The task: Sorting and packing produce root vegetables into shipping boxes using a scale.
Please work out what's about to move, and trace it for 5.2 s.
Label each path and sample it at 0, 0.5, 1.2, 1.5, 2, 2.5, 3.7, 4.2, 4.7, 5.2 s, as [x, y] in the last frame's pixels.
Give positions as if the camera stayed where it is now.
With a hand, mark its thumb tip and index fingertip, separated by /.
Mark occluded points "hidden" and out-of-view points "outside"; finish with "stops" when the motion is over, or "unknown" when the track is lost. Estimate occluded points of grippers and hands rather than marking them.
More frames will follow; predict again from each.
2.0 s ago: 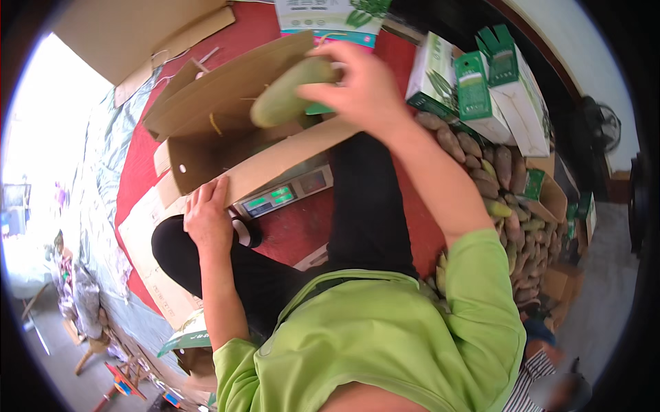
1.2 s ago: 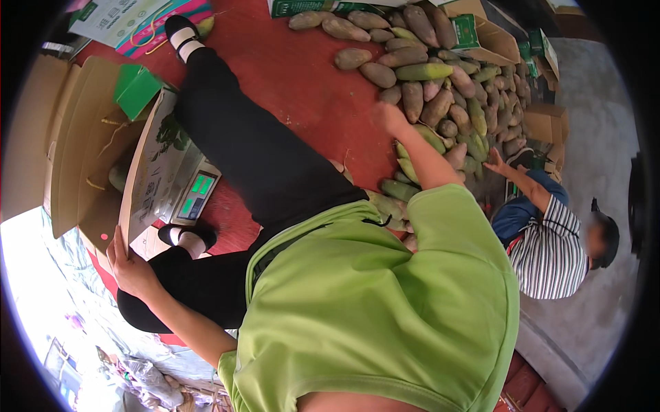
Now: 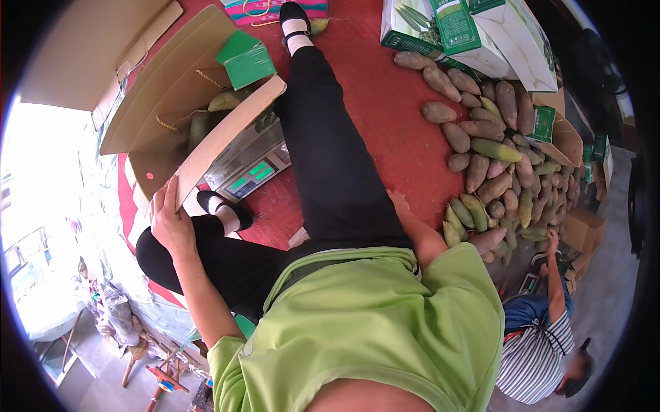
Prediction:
reddish-brown radish: hidden [392, 86] [186, 145] hidden hidden hidden hidden hidden hidden hidden
tapered green radish: hidden hidden hidden hidden hidden hidden [208, 121] [220, 108] stops
right hand: [376, 204]/[384, 193] [392, 113]/[402, 81] [187, 139]/[162, 119] [360, 84]/[363, 72] [386, 223]/[396, 225] [382, 219]/[390, 216] [191, 118]/[180, 98] [387, 155]/[393, 145] [515, 252]/[513, 252] [398, 227]/[400, 226]

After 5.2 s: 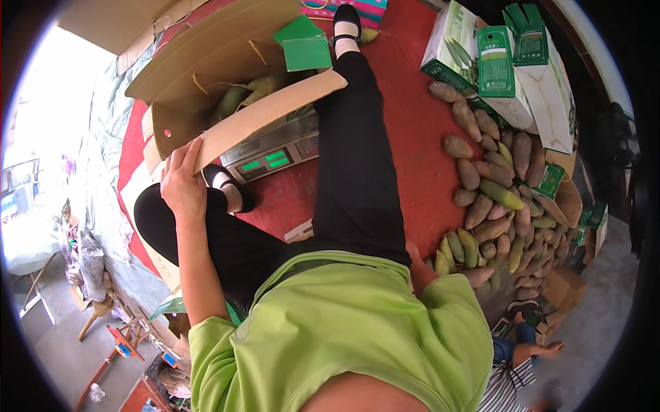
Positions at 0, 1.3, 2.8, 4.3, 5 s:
plump brown radish: [458, 146] [458, 146] [452, 141] [427, 93] [427, 93]
left hand: [191, 166]/[198, 138] [191, 171]/[195, 146] [192, 174]/[191, 154] [189, 160]/[179, 143] [195, 155]/[182, 134]
right hand: [399, 246]/[401, 246] [233, 92]/[230, 75] [455, 141]/[455, 132] [339, 45]/[338, 22] [408, 125]/[408, 116]

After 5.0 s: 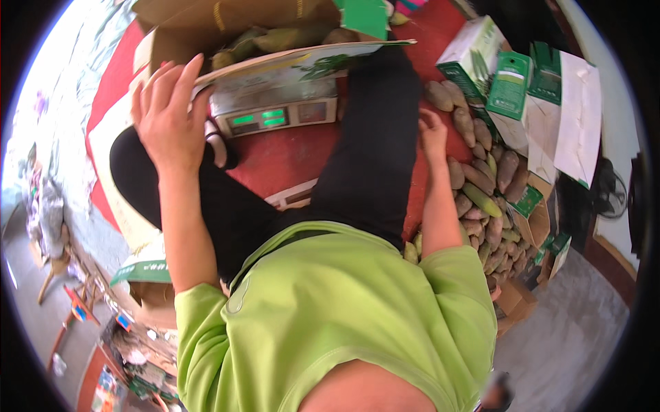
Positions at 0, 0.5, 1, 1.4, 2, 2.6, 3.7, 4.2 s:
plump brown radish: [438, 96] [438, 96] [432, 90] [423, 106] [426, 102] outside [271, 42] [271, 42]
left hand: [206, 88]/[202, 57] [198, 89]/[186, 54] [194, 96]/[171, 67] [191, 102]/[173, 63] [212, 98]/[190, 62] [204, 101]/[186, 66] [201, 88]/[176, 60] [207, 86]/[185, 55]
right hand: [415, 119]/[417, 110] [415, 127]/[423, 114] [423, 102]/[437, 80] [423, 116]/[426, 93] [416, 113]/[432, 92] outside [416, 117]/[419, 110] [401, 126]/[403, 120]

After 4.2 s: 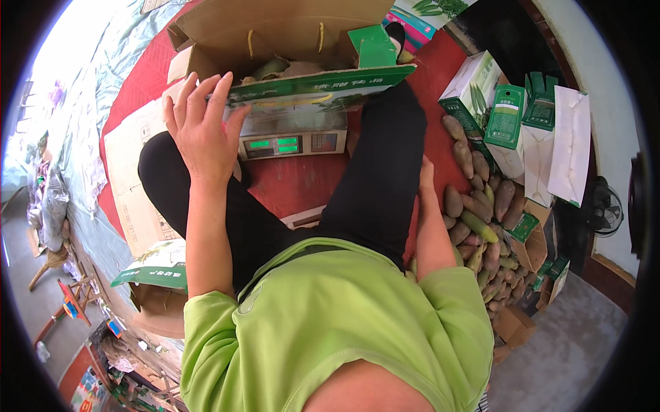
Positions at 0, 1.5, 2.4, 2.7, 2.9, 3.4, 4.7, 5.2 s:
green and white cardboard produce box: [294, 67] [259, 68] [104, 197] [141, 241] [144, 233] [127, 247] stops
left hand: [244, 105]/[231, 75] [223, 105]/[221, 106] [100, 251]/[101, 254] [125, 281]/[126, 282] [121, 282]/[120, 277] [147, 157]/[150, 146] [259, 112]/[265, 103] [238, 119]/[242, 111]
right hand: [406, 159]/[408, 154] outside [117, 144]/[119, 140] [143, 206]/[141, 202] [135, 198]/[136, 190] [299, 39]/[298, 35] [547, 140]/[551, 143] [555, 176]/[561, 182]

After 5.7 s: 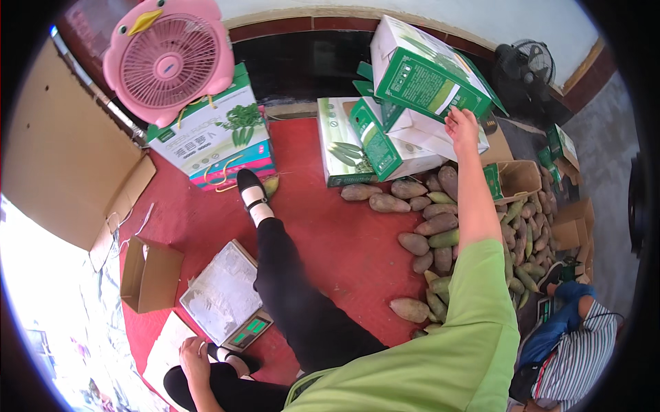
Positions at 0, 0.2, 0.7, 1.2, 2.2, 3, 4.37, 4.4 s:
green and white cardboard produce box: [431, 72] [428, 69] [322, 143] [171, 311] [188, 302] [198, 306] [197, 300] [197, 300]
left hand: [206, 347]/[204, 342] [205, 346]/[203, 342] [204, 352]/[201, 347] [180, 363]/[169, 354] [179, 361]/[176, 360] [182, 359]/[180, 356] stops
right hand: [453, 108]/[458, 107] [452, 93]/[453, 92] [422, 62]/[424, 45] [177, 306]/[165, 294] [249, 258]/[240, 256] [232, 276]/[227, 257] [315, 322]/[316, 314] [307, 326]/[308, 317]

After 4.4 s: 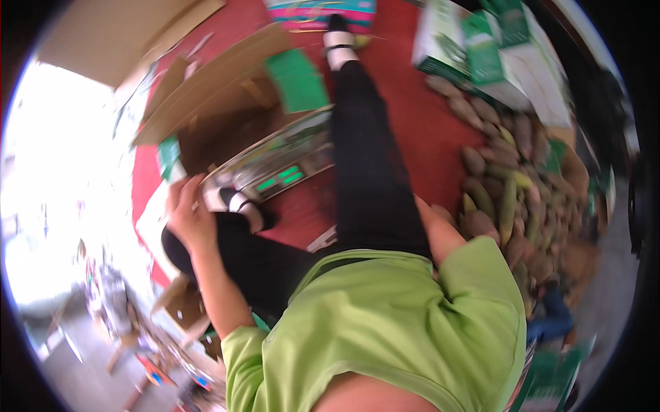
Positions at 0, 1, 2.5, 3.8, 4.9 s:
long pinkish-brown radish: [352, 155] [352, 155] [352, 155] [404, 162] [421, 149]
left hand: [198, 187]/[200, 177] [211, 179]/[212, 174] [220, 188]/[219, 183] [208, 183]/[207, 179] [214, 189]/[214, 179]
right hand: [345, 194]/[347, 186] [296, 232]/[293, 219] [246, 132]/[216, 92] [417, 169]/[419, 157] [415, 163]/[429, 139]

